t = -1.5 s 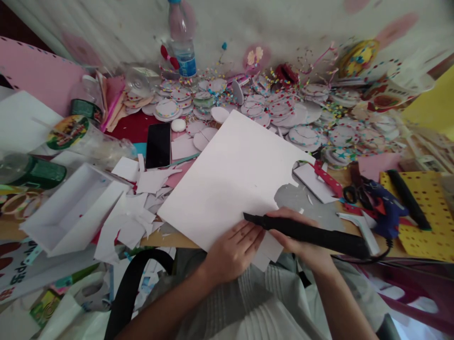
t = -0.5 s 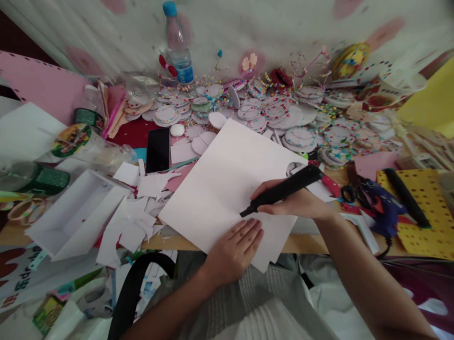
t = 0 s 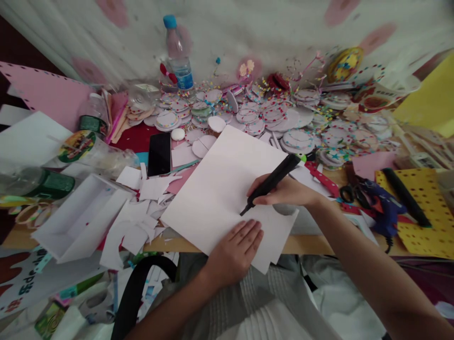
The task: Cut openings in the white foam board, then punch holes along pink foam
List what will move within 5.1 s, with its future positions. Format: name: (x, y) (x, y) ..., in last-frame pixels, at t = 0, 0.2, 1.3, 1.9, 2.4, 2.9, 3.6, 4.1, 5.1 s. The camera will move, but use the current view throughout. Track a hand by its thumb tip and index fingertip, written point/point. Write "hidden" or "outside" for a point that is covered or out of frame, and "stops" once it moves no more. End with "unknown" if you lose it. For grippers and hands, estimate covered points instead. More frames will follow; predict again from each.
white foam board: (228, 191) (228, 191) (240, 196) (177, 184) (263, 231) (263, 223) (263, 213) (259, 207) (259, 205)
black utility knife: (272, 181) (272, 181) (418, 192) (419, 217) (364, 221) (319, 208) (285, 242) (256, 252) (243, 263)
left hand: (251, 251)/(263, 233) (251, 252)/(263, 233) (249, 256)/(267, 236) (75, 210)/(73, 185) (209, 221)/(206, 207) unknown
right hand: (255, 203)/(250, 196) (255, 202)/(250, 195) (359, 176)/(357, 168) (405, 203)/(413, 200) (325, 202)/(324, 206) (283, 195)/(287, 200) (244, 227)/(252, 216) (232, 232)/(240, 220) (222, 234)/(216, 227)

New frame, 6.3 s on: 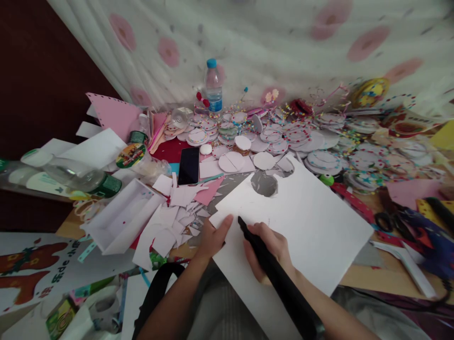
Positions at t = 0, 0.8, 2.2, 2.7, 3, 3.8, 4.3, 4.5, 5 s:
white foam board: (292, 228) (285, 219) (305, 239) (287, 225) (263, 177) (253, 190) (263, 192) (263, 196) (256, 207)
black utility knife: (277, 275) (301, 280) (341, 276) (395, 296) (434, 270) (320, 255) (339, 266) (339, 265) (353, 267)
left hand: (231, 216)/(233, 215) (228, 211)/(227, 208) (239, 218)/(238, 215) (218, 213)/(222, 207) (209, 242)/(212, 217) (259, 247)/(251, 228) (262, 247)/(260, 235) (249, 238)/(256, 237) (233, 231)/(253, 238)
right hand: (248, 243)/(250, 238) (271, 253)/(274, 242) (297, 243)/(301, 234) (347, 265)/(342, 248) (419, 266)/(412, 247) (279, 241)/(279, 223) (292, 241)/(292, 224) (293, 241)/(291, 226) (302, 245)/(298, 228)

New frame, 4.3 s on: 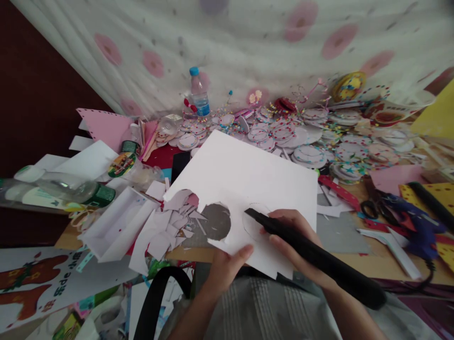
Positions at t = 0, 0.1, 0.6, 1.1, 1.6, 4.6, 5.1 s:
white foam board: (248, 191) (248, 194) (240, 205) (236, 219) (228, 227) hidden hidden
black utility knife: (314, 254) (314, 253) (327, 254) (346, 259) (335, 253) (316, 262) (327, 264)
left hand: (248, 243)/(248, 232) (235, 236)/(244, 235) (215, 230)/(238, 235) (248, 249)/(243, 275) (246, 251)/(246, 249) unknown
right hand: (272, 235)/(272, 219) (274, 234)/(272, 220) (282, 238)/(279, 222) (292, 240)/(287, 223) (284, 239)/(279, 221) (283, 237)/(300, 223) unknown

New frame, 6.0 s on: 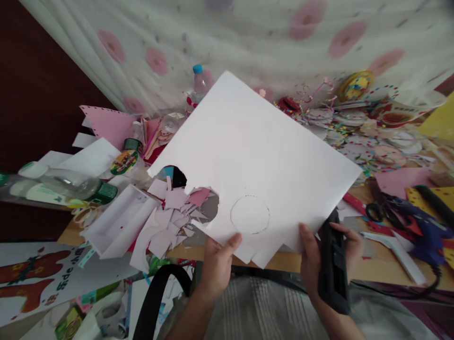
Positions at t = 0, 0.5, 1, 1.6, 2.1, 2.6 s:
white foam board: (254, 165) (249, 188) (274, 212) (278, 214) (279, 213) (277, 211)
black utility knife: (333, 263) (327, 259) (362, 269) (271, 259) (279, 264) (282, 248)
left hand: (240, 232)/(228, 211) (228, 224)/(222, 212) (235, 231)/(231, 221) (235, 234)/(234, 218) (238, 236)/(236, 218) (238, 243)/(241, 229)
right hand: (303, 227)/(332, 222) (298, 226)/(321, 224) (319, 230)/(348, 224) (253, 245)/(257, 234) (258, 249)/(263, 236) (261, 231)/(272, 216)

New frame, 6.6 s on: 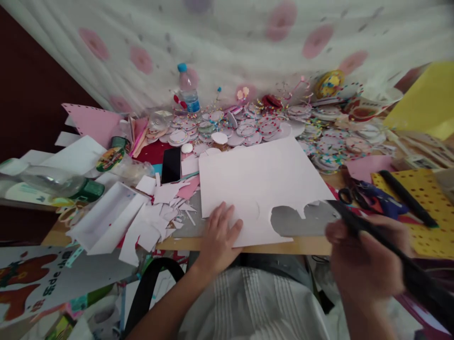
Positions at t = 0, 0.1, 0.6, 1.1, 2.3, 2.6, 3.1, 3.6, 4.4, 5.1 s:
black utility knife: hidden (354, 247) (286, 205) (286, 208) (286, 209) (290, 217) (290, 213) (290, 212) (283, 212) (282, 210)
left hand: (236, 237)/(242, 223) (237, 238)/(239, 218) (239, 236)/(229, 208) stops

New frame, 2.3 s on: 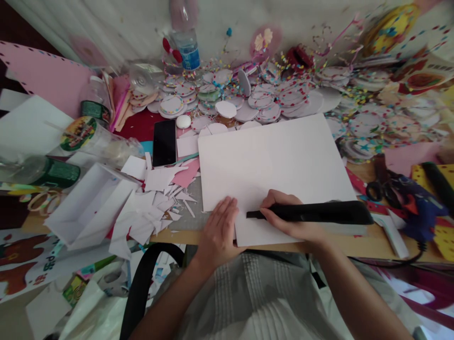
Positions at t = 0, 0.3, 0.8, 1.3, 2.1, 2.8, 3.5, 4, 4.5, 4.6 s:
white foam board: (268, 174) (268, 174) (268, 174) (268, 174) (268, 174) (268, 174) (280, 141) (265, 172) (254, 195) (254, 192)
black utility knife: (312, 212) (316, 222) (315, 216) (316, 216) (308, 216) (306, 212) hidden hidden (399, 258) (323, 205)
left hand: (245, 231)/(242, 206) (246, 233)/(242, 208) (246, 232)/(242, 207) (247, 233)/(243, 208) (245, 233)/(238, 205) (245, 232)/(241, 207) (214, 217)/(232, 197) unknown

